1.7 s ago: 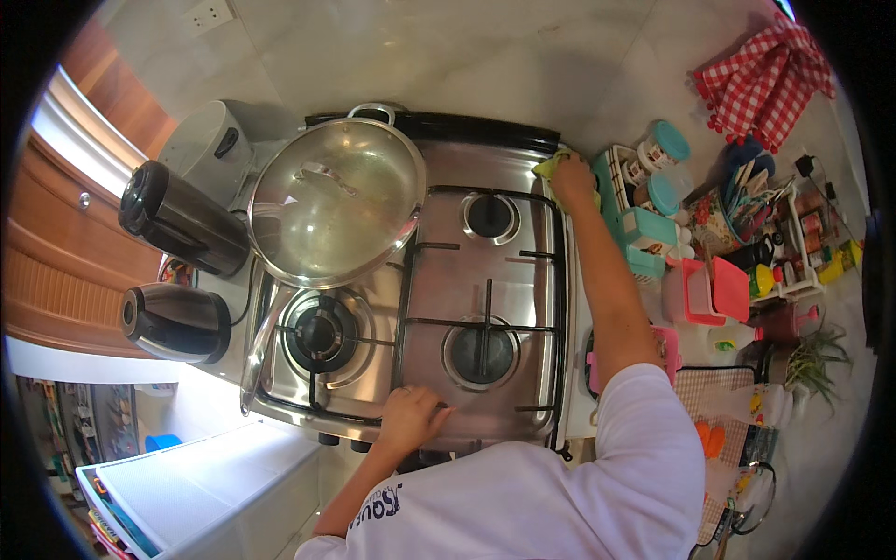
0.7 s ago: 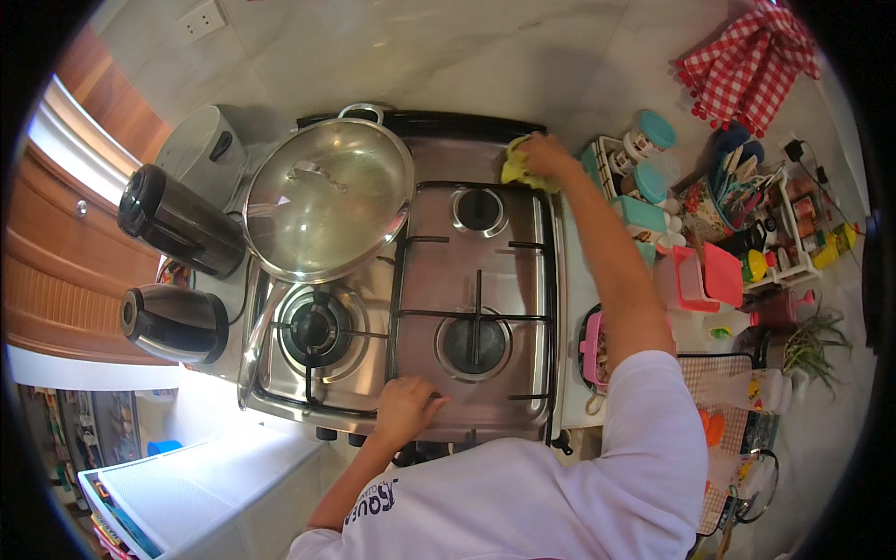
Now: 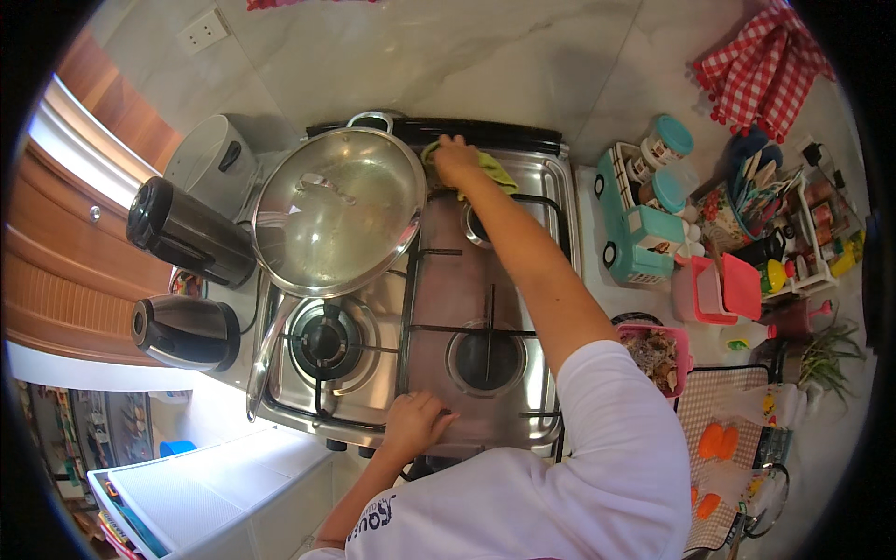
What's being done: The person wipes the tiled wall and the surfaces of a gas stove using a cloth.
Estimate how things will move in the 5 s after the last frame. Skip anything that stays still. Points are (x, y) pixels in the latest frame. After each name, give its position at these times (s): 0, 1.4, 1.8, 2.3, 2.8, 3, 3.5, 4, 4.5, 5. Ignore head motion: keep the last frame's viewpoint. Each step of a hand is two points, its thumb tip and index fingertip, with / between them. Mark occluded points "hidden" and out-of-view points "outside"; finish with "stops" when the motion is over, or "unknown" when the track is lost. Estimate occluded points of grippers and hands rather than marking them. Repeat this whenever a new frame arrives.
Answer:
green cloth: (473, 167) (566, 190) (524, 157) (499, 188) (483, 186) (496, 182) (517, 192) (500, 227) (547, 219) (581, 260)
right hand: (448, 166)/(438, 159) (572, 175)/(573, 170) (512, 152)/(507, 142) (508, 194)/(493, 184) (459, 195)/(453, 184) (465, 191)/(465, 179) (498, 179)/(498, 168) (491, 231)/(492, 215) (547, 197)/(547, 189) (568, 258)/(575, 243)

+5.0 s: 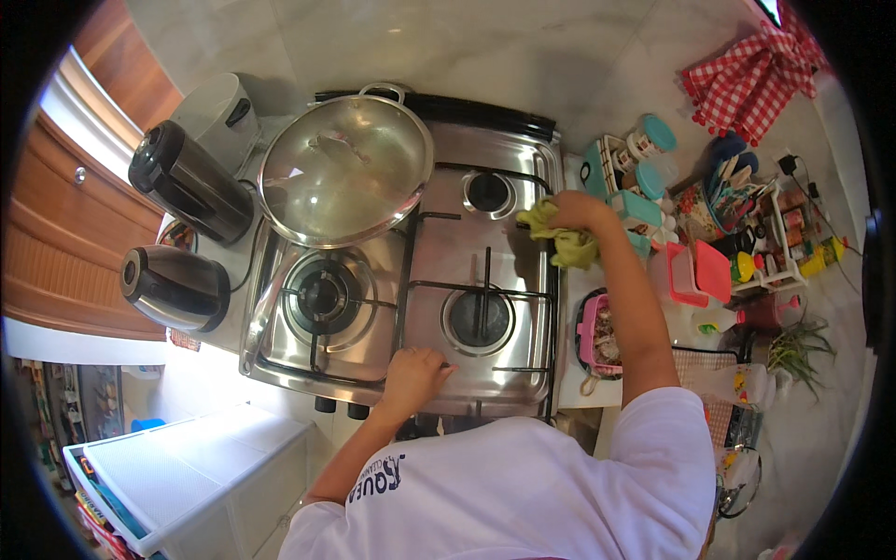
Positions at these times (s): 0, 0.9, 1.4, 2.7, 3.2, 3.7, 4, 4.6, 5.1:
green cloth: (561, 235) (554, 231) (625, 415) (522, 270) (462, 214) (505, 241) (514, 249) (511, 242) (518, 248)
black metal stove grate: (482, 290) (487, 269) (503, 239) (512, 221) (519, 220) (515, 223) (516, 226) (519, 226) (510, 228)
left hand: (454, 372)/(439, 366) (458, 350)/(446, 344) (471, 313)/(455, 305) (483, 293)/(466, 287) (486, 292)/(471, 285) (488, 295)/(471, 287) (487, 293)/(469, 285) (490, 286)/(471, 277) (482, 290)/(461, 284)
right hand: (550, 233)/(556, 220) (552, 218)/(556, 198) (623, 400)/(612, 380) (495, 273)/(493, 259) (434, 216)/(429, 202) (472, 276)/(454, 274) (471, 264)/(459, 251) (477, 275)/(462, 263) (473, 264)/(462, 250)

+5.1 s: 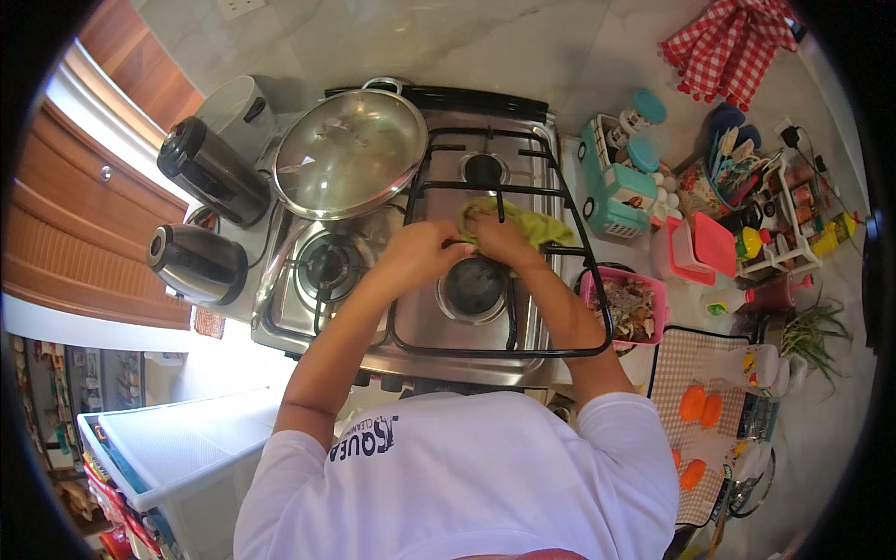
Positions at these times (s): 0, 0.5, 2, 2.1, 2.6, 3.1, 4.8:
green cloth: (521, 224) (522, 216) (540, 362) (524, 365) (447, 348) (471, 367) (513, 362)
black metal stove grate: (496, 192) (506, 189) (499, 193) (500, 194) (501, 194) (496, 196) (488, 218)
left hand: (470, 250)/(454, 246) (478, 249)/(463, 242) (471, 252)/(455, 247) (472, 252)/(455, 247) (472, 252)/(458, 246) (467, 256)/(454, 249) (462, 287)/(452, 277)
right hand: (477, 239)/(468, 226) (483, 220)/(477, 207) (512, 370)/(513, 356) (492, 377)/(490, 363) (419, 369)/(406, 342) (450, 387)/(434, 375) (509, 352)/(511, 342)

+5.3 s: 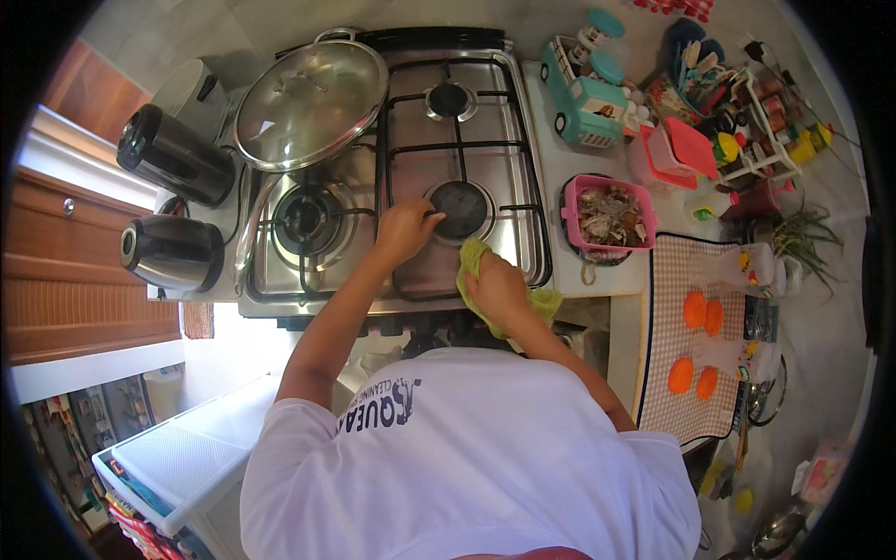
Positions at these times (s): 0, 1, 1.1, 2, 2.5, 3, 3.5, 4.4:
green cloth: (497, 290) (534, 253) (544, 254) (465, 220) (470, 222) (463, 202) (487, 197) (481, 195)
left hand: (442, 217)/(430, 211) (433, 212)/(422, 207) (433, 212)/(422, 206) (429, 240)/(377, 198) (437, 272)/(390, 238) (456, 269)/(448, 221) (457, 274)/(450, 228) (458, 275)/(449, 236)
right hand: (467, 274)/(481, 265) (516, 212)/(508, 205) (532, 215)/(527, 206) (418, 206)/(429, 192) (445, 193)/(454, 180) (419, 156)/(420, 140) (481, 146)/(476, 135) (459, 143)/(459, 125)

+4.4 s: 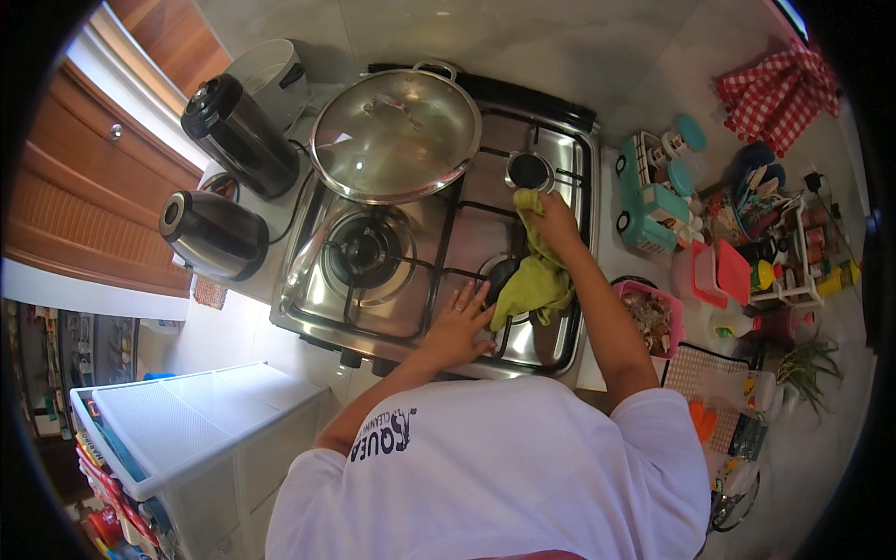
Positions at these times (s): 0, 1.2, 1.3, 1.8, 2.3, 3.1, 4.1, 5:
green cloth: (533, 273) (540, 230) (550, 229) (556, 236) (561, 213) (564, 213) (414, 280) (283, 351)
left hand: (493, 344)/(494, 305) (493, 348)/(501, 302) (494, 348)/(503, 302) (491, 347)/(500, 302) (492, 350)/(500, 304) (488, 349)/(499, 303) (360, 237)/(386, 217) (215, 335)/(238, 331)
right hand: (527, 217)/(531, 199) (544, 164)/(544, 149) (571, 172)/(571, 162) (576, 192)/(583, 175) (587, 151)/(592, 146) (590, 161)/(594, 162) (552, 426)/(545, 410) (435, 388)/(435, 377)

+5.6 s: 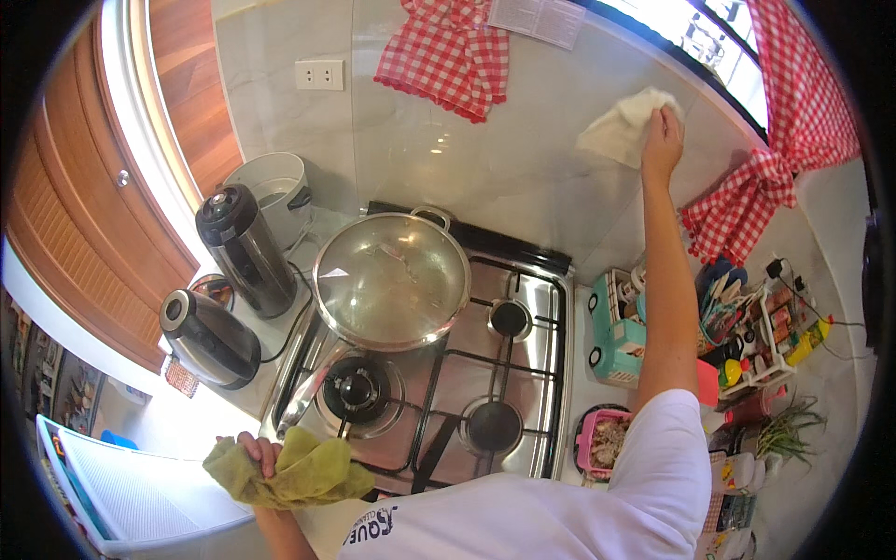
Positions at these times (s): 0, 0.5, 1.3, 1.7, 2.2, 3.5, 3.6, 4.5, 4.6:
white cloth: (626, 126) (499, 194) (507, 49) (442, 61) (396, 54) (511, 227) (539, 204) (649, 123) (610, 173)
left hand: (218, 438)/(252, 456) (216, 439)/(249, 452) (229, 452)/(262, 484) (228, 444)/(263, 476) (229, 443)/(259, 474) (225, 452)/(262, 481) (224, 449)/(262, 478) (244, 430)/(284, 468) (240, 436)/(281, 473)
right hand: (651, 108)/(659, 102) (498, 196)/(483, 183) (456, 52)/(455, 23) (424, 62)/(418, 45) (383, 60)/(361, 47) (509, 243)/(487, 233) (536, 217)/(520, 202) (630, 108)/(658, 95) (590, 164)/(623, 159)

